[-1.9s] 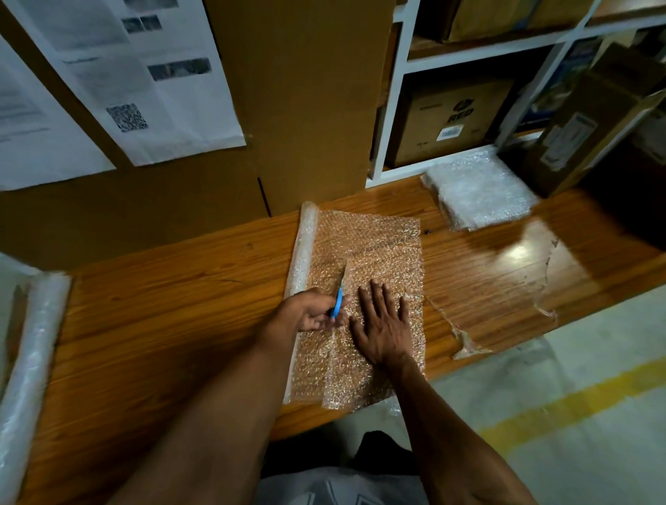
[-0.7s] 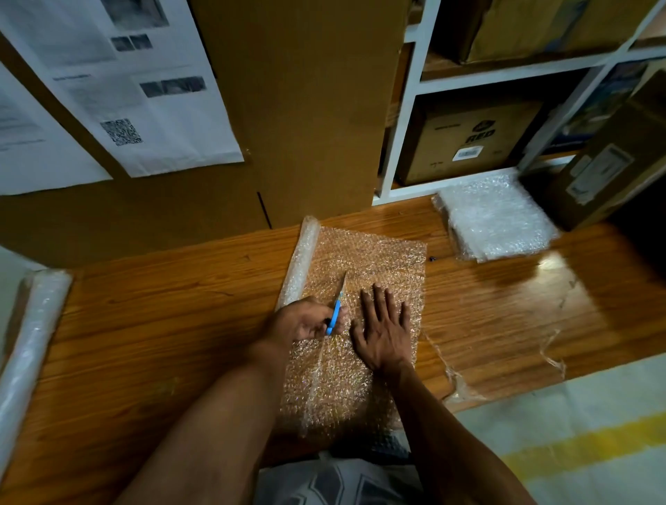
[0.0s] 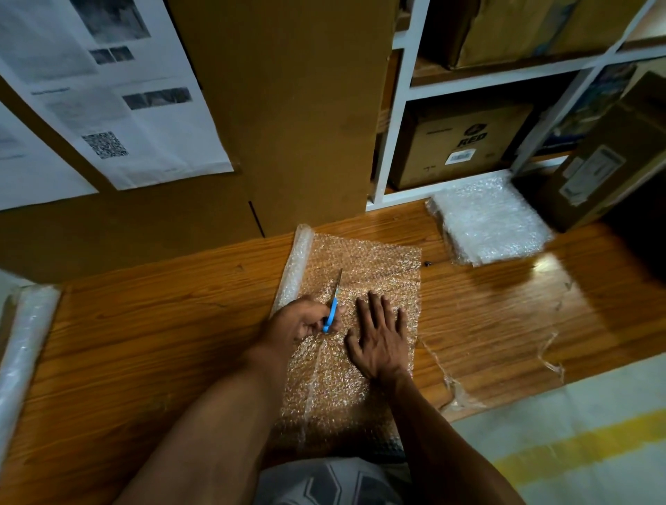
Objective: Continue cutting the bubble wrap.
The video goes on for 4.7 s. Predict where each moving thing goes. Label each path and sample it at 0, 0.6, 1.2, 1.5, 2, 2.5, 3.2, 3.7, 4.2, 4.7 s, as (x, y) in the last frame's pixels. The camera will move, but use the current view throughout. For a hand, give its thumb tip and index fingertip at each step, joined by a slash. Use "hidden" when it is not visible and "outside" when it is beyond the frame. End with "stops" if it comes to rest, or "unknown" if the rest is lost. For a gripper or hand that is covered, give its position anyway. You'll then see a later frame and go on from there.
blue-handled scissors: (334, 303) (337, 299) (338, 291) (340, 281) (342, 275) (346, 265) (331, 273) (298, 287) (294, 311) (291, 324)
thin bubble wrap roll: (286, 299) (286, 299) (286, 299) (286, 299) (286, 299) (286, 299) (286, 299) (270, 338) (266, 348) (261, 359)
left hand: (342, 314)/(339, 319) (347, 301)/(342, 319) (345, 296)/(343, 307) (351, 283)/(344, 301) (351, 279)/(344, 290) (356, 264)/(350, 280) (333, 289)/(334, 288) (300, 310)/(290, 305) (273, 314)/(272, 308) (273, 316)/(274, 311)
right hand: (351, 330)/(363, 299) (358, 299)/(376, 273) (358, 298)/(376, 271) (357, 298)/(376, 271) (357, 297)/(376, 270) (357, 296)/(375, 270) (357, 297)/(376, 271) (357, 302)/(373, 273) (353, 323)/(370, 293) (364, 340)/(377, 315)

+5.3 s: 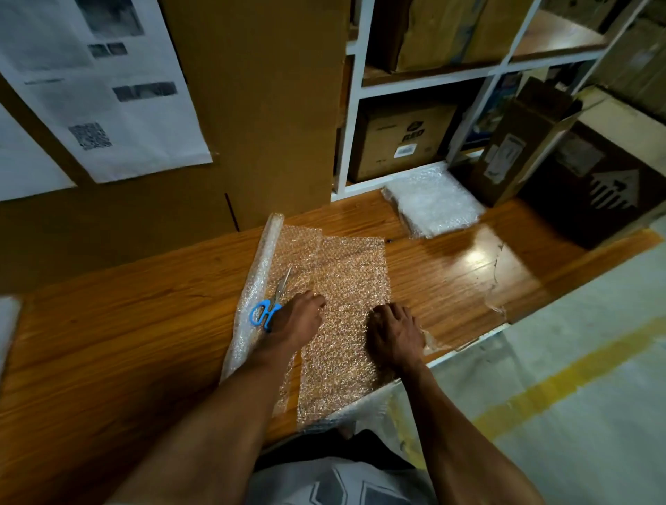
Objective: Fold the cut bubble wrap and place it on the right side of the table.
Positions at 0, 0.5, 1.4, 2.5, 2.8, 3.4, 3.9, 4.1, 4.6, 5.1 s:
cut bubble wrap sheet: (344, 323) (347, 324) (348, 320) (361, 257) (369, 254) (395, 234) (415, 201) (432, 198) (442, 195) (437, 200)
left hand: (321, 318)/(326, 303) (315, 312)/(323, 310) (318, 290)/(325, 286) (340, 213)/(334, 226) (344, 200)/(340, 215) (368, 176)/(366, 186) (407, 160)/(395, 168) (417, 162)/(398, 164) (432, 176)/(426, 173) (425, 180)/(407, 170)
right hand: (372, 324)/(376, 316) (383, 329)/(382, 310) (386, 300)/(385, 296) (405, 230)/(405, 229) (416, 214)/(419, 230) (447, 182)/(442, 202) (451, 183)/(449, 185) (462, 169)/(464, 176) (482, 155)/(470, 167) (470, 182)/(462, 170)

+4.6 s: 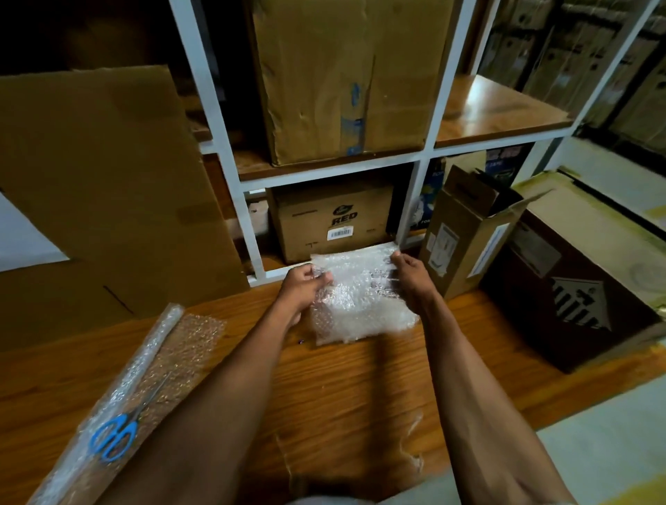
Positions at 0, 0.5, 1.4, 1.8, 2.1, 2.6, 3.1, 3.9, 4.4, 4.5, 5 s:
left hand: (332, 275)/(327, 271) (341, 273)/(327, 259) (334, 271)/(320, 259) (362, 283)/(348, 264) (362, 284)/(344, 264) (351, 287)/(330, 275) (336, 272)/(314, 270) (335, 289)/(315, 296) (336, 301)/(327, 306) (338, 299)/(324, 304) (331, 277)/(316, 266)
right hand: (393, 253)/(382, 265) (396, 277)/(388, 262) (390, 261)/(397, 245) (366, 276)/(368, 260) (366, 276)/(373, 258) (388, 274)/(398, 270) (379, 258)/(391, 261) (388, 278)/(412, 284) (396, 281)/(406, 286) (400, 277)/(408, 285) (381, 258)/(384, 249)

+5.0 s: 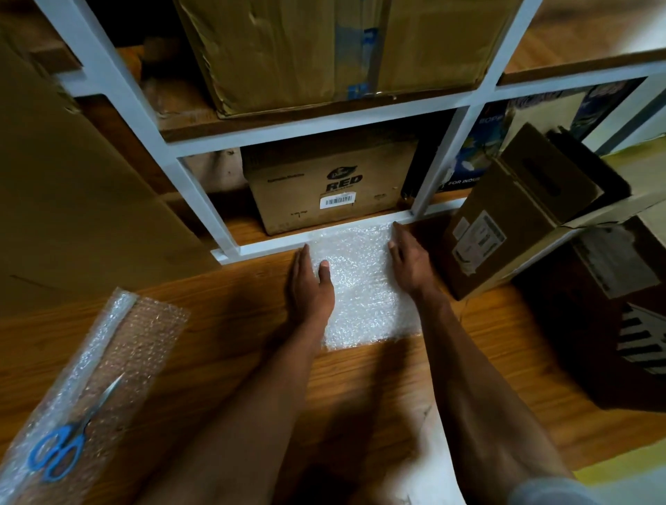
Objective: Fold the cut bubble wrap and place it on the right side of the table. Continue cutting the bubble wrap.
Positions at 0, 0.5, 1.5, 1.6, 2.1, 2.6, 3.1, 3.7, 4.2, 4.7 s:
blue-handled scissors: (75, 431) (75, 431) (75, 431) (75, 431) (75, 431) (90, 422) (90, 436) (61, 425) (40, 420) (48, 450)
thin bubble wrap roll: (79, 388) (79, 388) (79, 388) (79, 388) (79, 388) (79, 388) (93, 412) (119, 442) (118, 452) (143, 459)
left hand: (322, 263)/(304, 246) (320, 267)/(301, 246) (275, 327)/(284, 326) (253, 336)/(264, 334) (96, 411)/(110, 402) (52, 466)/(40, 455) (36, 481)/(30, 452) (8, 479)/(5, 459) outside outside
right hand: (390, 242)/(395, 225) (403, 245)/(402, 235) (328, 331)/(328, 304) (289, 356)/(288, 329) (122, 432)/(161, 403) (112, 437)/(131, 415) (89, 449)/(97, 452) (132, 460)/(144, 450) (148, 474)/(168, 433) (198, 494)/(217, 444)

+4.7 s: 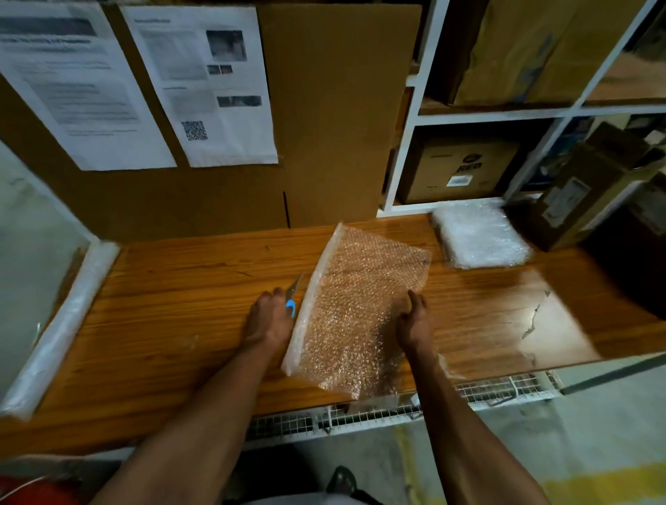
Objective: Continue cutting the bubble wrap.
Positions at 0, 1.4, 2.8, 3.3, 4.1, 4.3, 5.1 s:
blue-handled scissors: (291, 299) (301, 366) (290, 405) (294, 399) (301, 393) (304, 389) (312, 373)
left hand: (284, 307)/(284, 300) (295, 395)/(295, 393) (282, 435)/(282, 437) (284, 429)/(283, 428) (293, 413)/(294, 418) (292, 417)/(294, 419) (306, 399)/(304, 400)
right hand: (403, 320)/(410, 297) (320, 410)/(323, 364) unknown

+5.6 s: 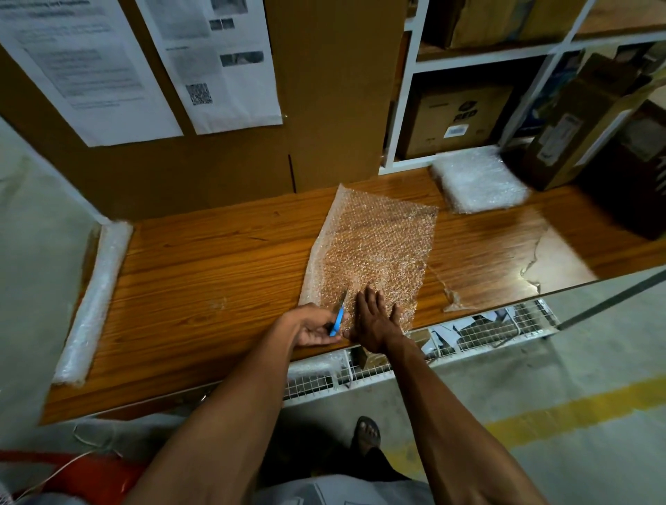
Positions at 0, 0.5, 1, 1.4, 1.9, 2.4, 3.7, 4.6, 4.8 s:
blue-handled scissors: (340, 313) (342, 307) (347, 302) (351, 293) (355, 289) (356, 286) (362, 265) (366, 259) (369, 254)
thin bubble wrap roll: (369, 259) (371, 257) (373, 256) (375, 256) stops
left hand: (346, 322)/(344, 326) (343, 322)/(343, 320) (353, 307)/(349, 313) (356, 305)/(353, 307) (360, 298)/(358, 300) (359, 295)/(358, 300) (367, 269)/(366, 277) (370, 263)/(368, 273) (376, 258)/(371, 268)
right hand: (347, 333)/(362, 292) (348, 334)/(368, 284) (357, 301)/(370, 274) (356, 300)/(371, 274) (362, 297)/(375, 273) (358, 295)/(377, 272) (359, 293)/(379, 272) (377, 261)/(391, 241) (375, 262)/(391, 243)

